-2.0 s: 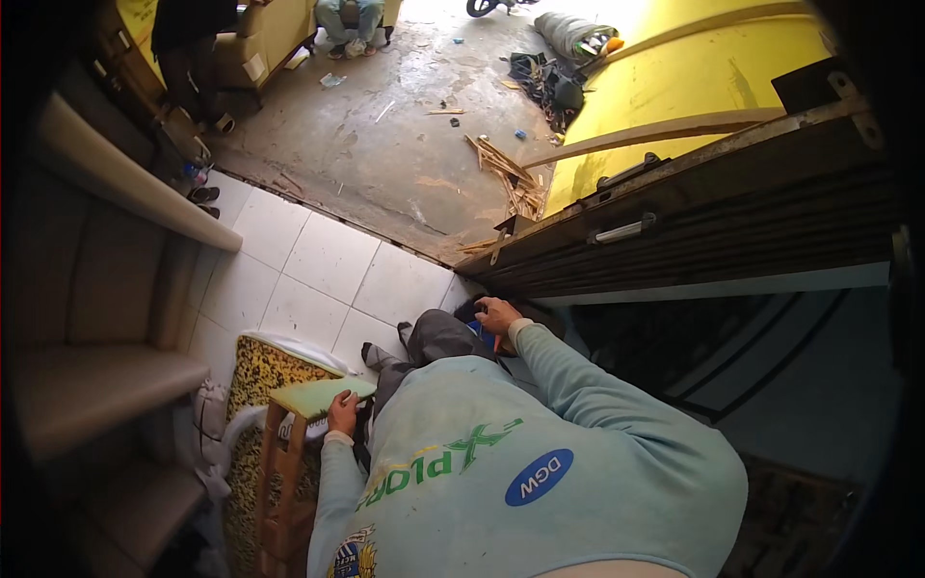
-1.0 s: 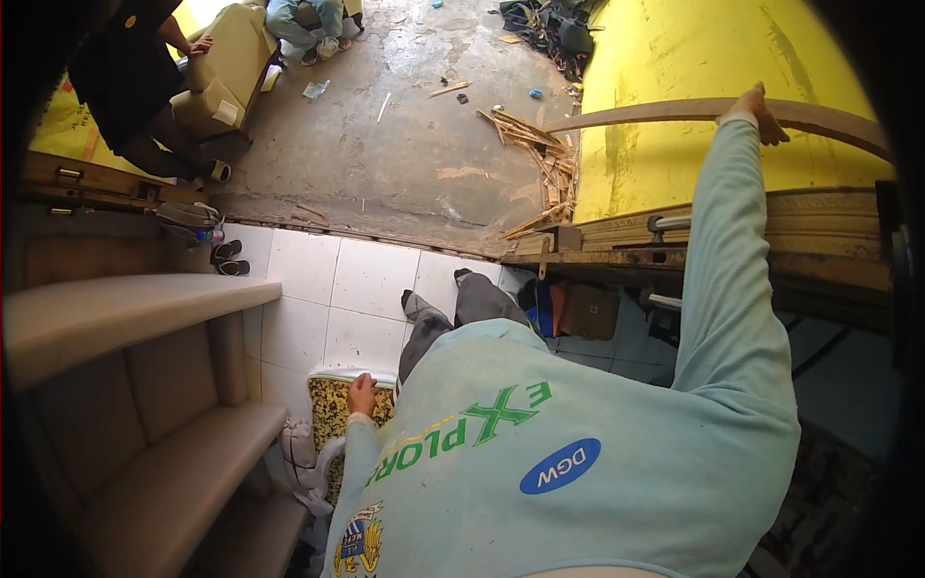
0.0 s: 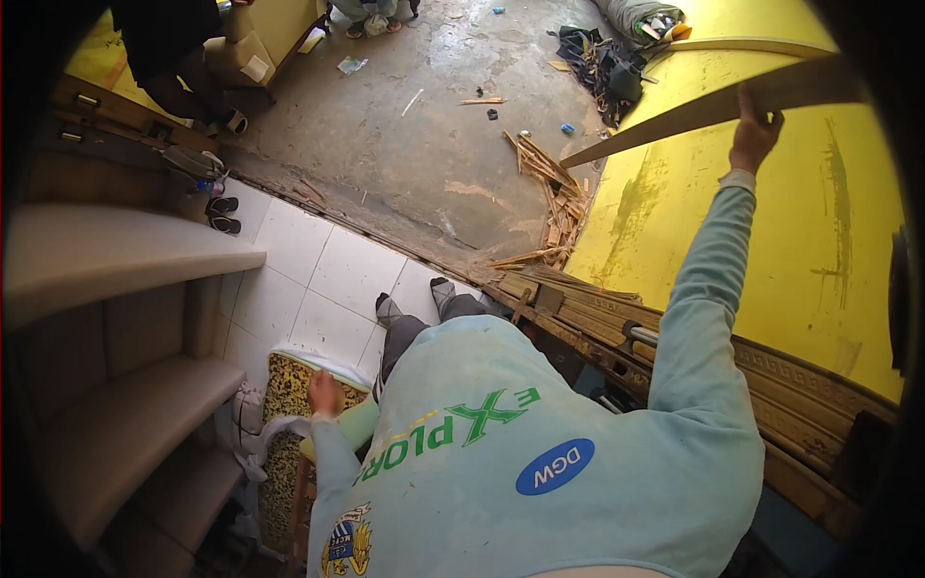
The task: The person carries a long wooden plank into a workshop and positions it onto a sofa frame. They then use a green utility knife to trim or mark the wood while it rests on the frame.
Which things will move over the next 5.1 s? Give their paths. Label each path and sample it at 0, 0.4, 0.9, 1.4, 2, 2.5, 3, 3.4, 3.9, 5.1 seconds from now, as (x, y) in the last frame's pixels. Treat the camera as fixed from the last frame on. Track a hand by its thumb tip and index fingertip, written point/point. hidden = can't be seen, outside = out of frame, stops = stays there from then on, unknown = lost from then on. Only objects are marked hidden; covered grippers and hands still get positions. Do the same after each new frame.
long wooden plank: (701, 113) (300, 156) (285, 474) (323, 524) (348, 524) (389, 502) (395, 533) outside outside (374, 563)
left hand: (324, 371)/(324, 369) (342, 303)/(330, 284) (308, 468)/(298, 424) (323, 576)/(304, 544) (358, 523)/(334, 498) (410, 507)/(376, 489) (405, 521)/(374, 514) outside outside/(383, 572) (390, 559)/(368, 549)
right hand: (742, 87)/(765, 99) (395, 176)/(369, 129) (316, 439)/(273, 416) (439, 291)/(389, 279) (389, 414)/(361, 392) (392, 372)/(365, 331) (381, 529)/(393, 507) outside outside (366, 574)/(354, 553)

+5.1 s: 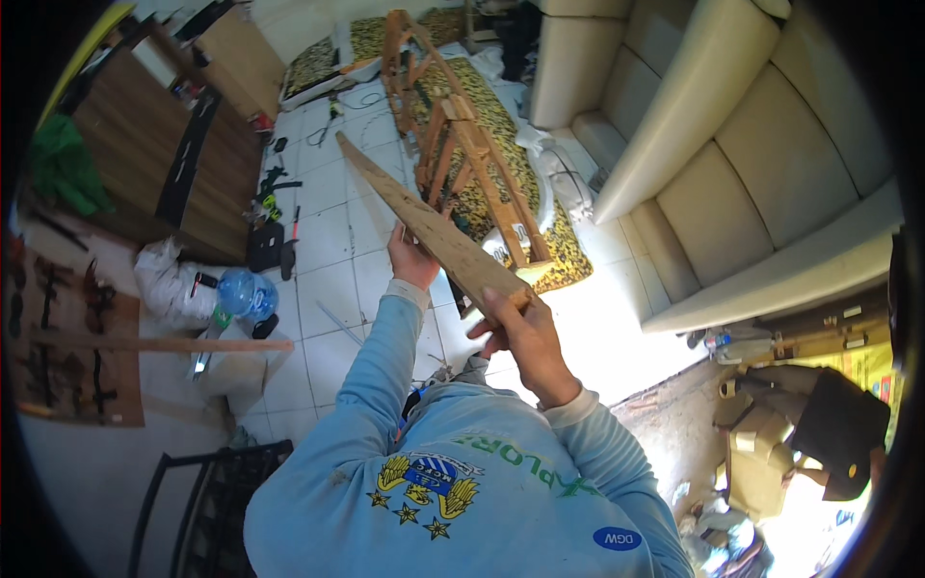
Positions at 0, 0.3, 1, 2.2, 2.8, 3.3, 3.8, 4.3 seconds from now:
long wooden plank: (429, 231) (501, 273) (571, 384) (640, 515) outside outside outside outside
left hand: (396, 222)/(424, 212) (403, 231)/(420, 255) (511, 310)/(514, 319) (546, 453)/(564, 446) (475, 365)/(486, 348) (489, 333)/(484, 326) (530, 331)/(522, 323) (520, 340)/(513, 334)
right hand: (489, 296)/(495, 278) (692, 428)/(688, 395) (726, 519)/(741, 467) (687, 520)/(693, 537) unknown

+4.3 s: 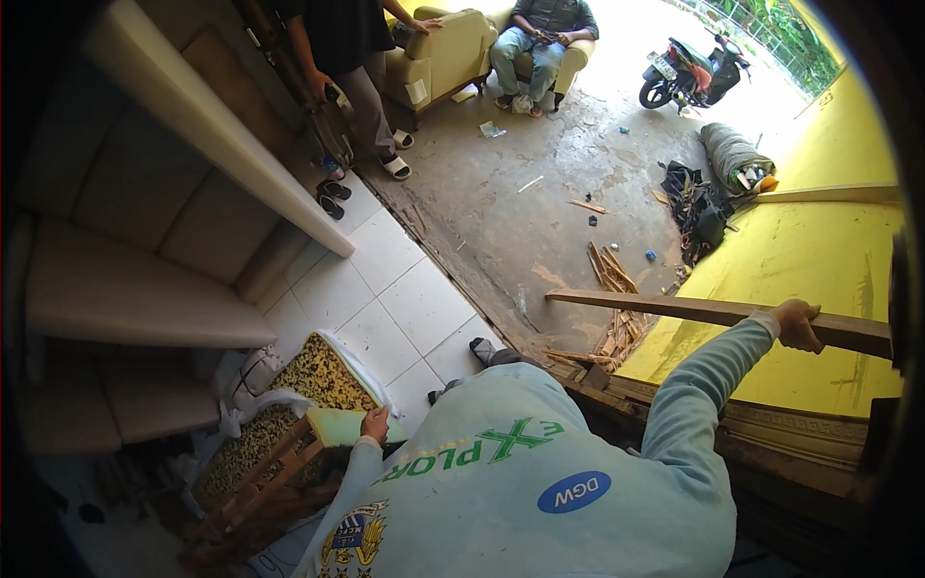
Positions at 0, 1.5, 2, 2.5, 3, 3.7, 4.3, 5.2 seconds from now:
left hand: (386, 406)/(385, 411) (375, 418)/(376, 422) (393, 434)/(395, 437) (386, 428)/(390, 431) (399, 429)/(401, 432) (375, 412)/(373, 414) (400, 429)/(398, 422) (401, 431)/(398, 428)
right hand: (816, 305)/(815, 339) (735, 219)/(767, 238) (653, 270)/(671, 273) (623, 289)/(628, 292) (674, 253)/(690, 253) (779, 243)/(803, 235) (841, 200)/(840, 206) (843, 183)/(844, 193)

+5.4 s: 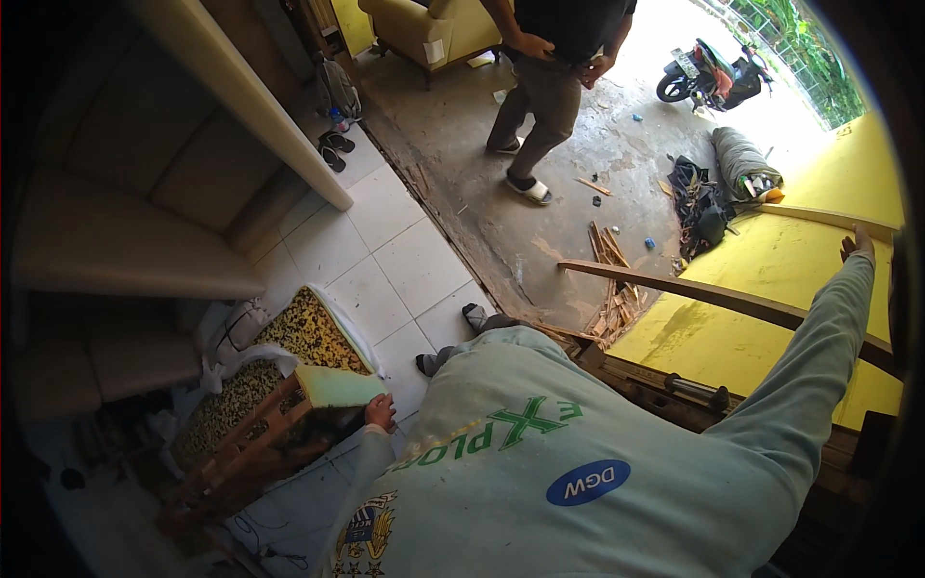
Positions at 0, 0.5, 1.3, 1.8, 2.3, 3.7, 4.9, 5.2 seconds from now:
right hand: (854, 218)/(853, 227) (860, 217)/(859, 225) (860, 202)/(849, 210) (851, 179)/(844, 189) (860, 188)/(855, 199) (856, 217)/(855, 229) (851, 201)/(853, 217) (844, 189)/(845, 203)

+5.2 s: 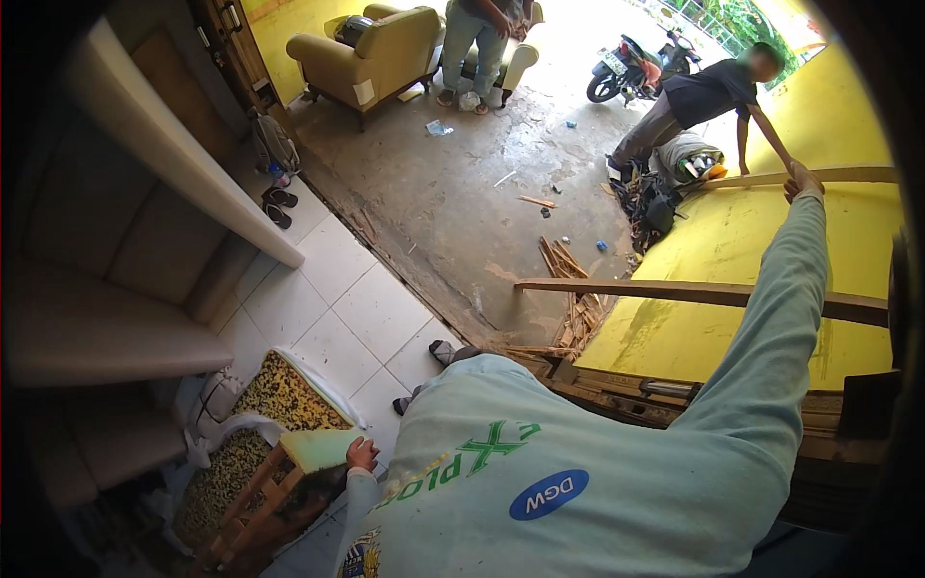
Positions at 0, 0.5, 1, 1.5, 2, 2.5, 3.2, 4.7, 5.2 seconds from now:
left hand: (370, 439)/(363, 433) (372, 437)/(369, 435) (374, 438)/(374, 437) (374, 437)/(374, 436) (367, 434)/(368, 434) (373, 443)/(375, 444) (369, 439)/(368, 438) (376, 437)/(381, 443) (377, 441)/(381, 446)
right hand: (792, 160)/(794, 172) (792, 164)/(792, 173) (787, 172)/(789, 181) (788, 188)/(793, 201) (797, 178)/(800, 190) (783, 178)/(786, 190) (788, 170)/(793, 186) (778, 162)/(790, 179) (782, 157)/(794, 175)

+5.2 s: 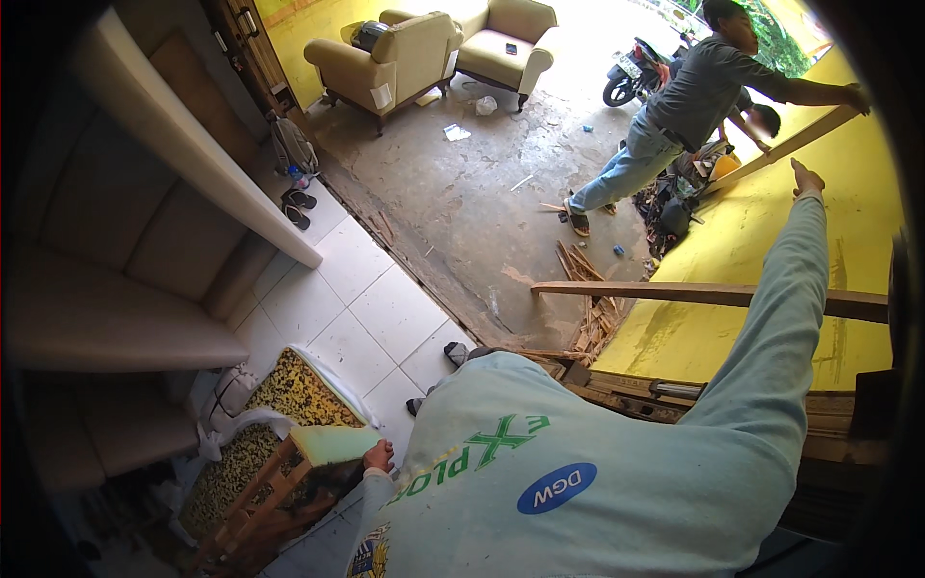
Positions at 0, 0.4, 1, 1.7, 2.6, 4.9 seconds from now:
left hand: (387, 439)/(390, 444) (384, 437)/(387, 446) (379, 435)/(381, 439) (369, 429)/(371, 431) (372, 431)/(373, 431) (393, 459)/(393, 463)
right hand: (791, 155)/(803, 172) (793, 159)/(806, 179) (803, 186)/(816, 204) (801, 185)/(815, 207) (791, 152)/(811, 173) unknown

